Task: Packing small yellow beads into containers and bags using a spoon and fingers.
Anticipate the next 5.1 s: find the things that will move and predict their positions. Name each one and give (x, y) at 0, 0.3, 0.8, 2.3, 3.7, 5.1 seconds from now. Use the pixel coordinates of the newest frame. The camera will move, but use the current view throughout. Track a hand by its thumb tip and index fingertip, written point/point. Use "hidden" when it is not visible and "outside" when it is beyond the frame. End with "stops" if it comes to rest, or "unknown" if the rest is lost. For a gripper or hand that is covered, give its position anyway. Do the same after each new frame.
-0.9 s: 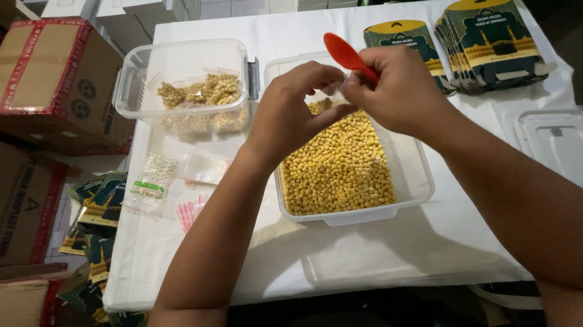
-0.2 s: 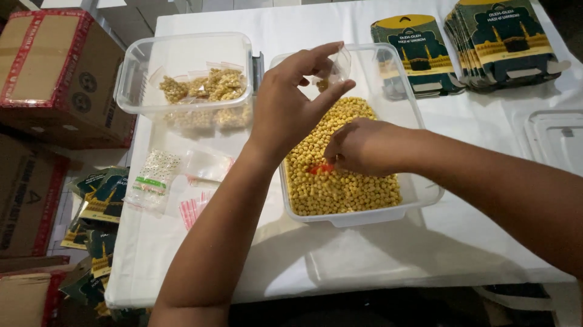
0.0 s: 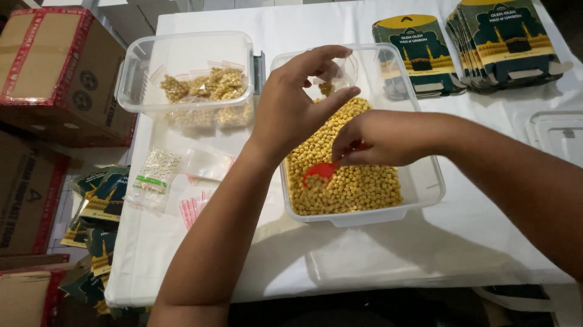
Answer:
red plastic spoon: (335, 165) (362, 142) (408, 75) (373, 82) (358, 146) (408, 68)
small clear plastic bag: (333, 74) (332, 85) (342, 93) (341, 94) (335, 66) (344, 95)
left hand: (355, 92)/(346, 53) (350, 98)/(342, 73) (363, 112)/(354, 80) (370, 108)/(361, 73) (350, 76)/(340, 51) (366, 102)/(356, 77)
right hand: (344, 164)/(336, 169) (372, 140)/(361, 145) (426, 76)/(421, 69) (378, 83)/(392, 84) (369, 144)/(362, 148) (442, 52)/(457, 74)

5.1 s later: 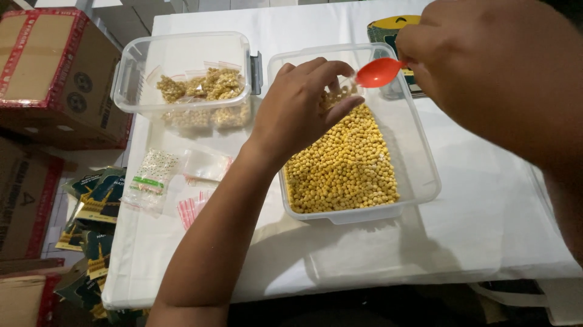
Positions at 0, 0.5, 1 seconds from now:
red plastic spoon: (400, 65) (335, 179) (370, 136)
small clear plastic bag: (338, 93) (329, 62) (325, 62)
left hand: (360, 100)/(349, 75) (339, 68)/(329, 49) (339, 69)/(328, 51)
right hand: (432, 49)/(447, 71) (358, 174)/(352, 178) (381, 134)/(381, 138)

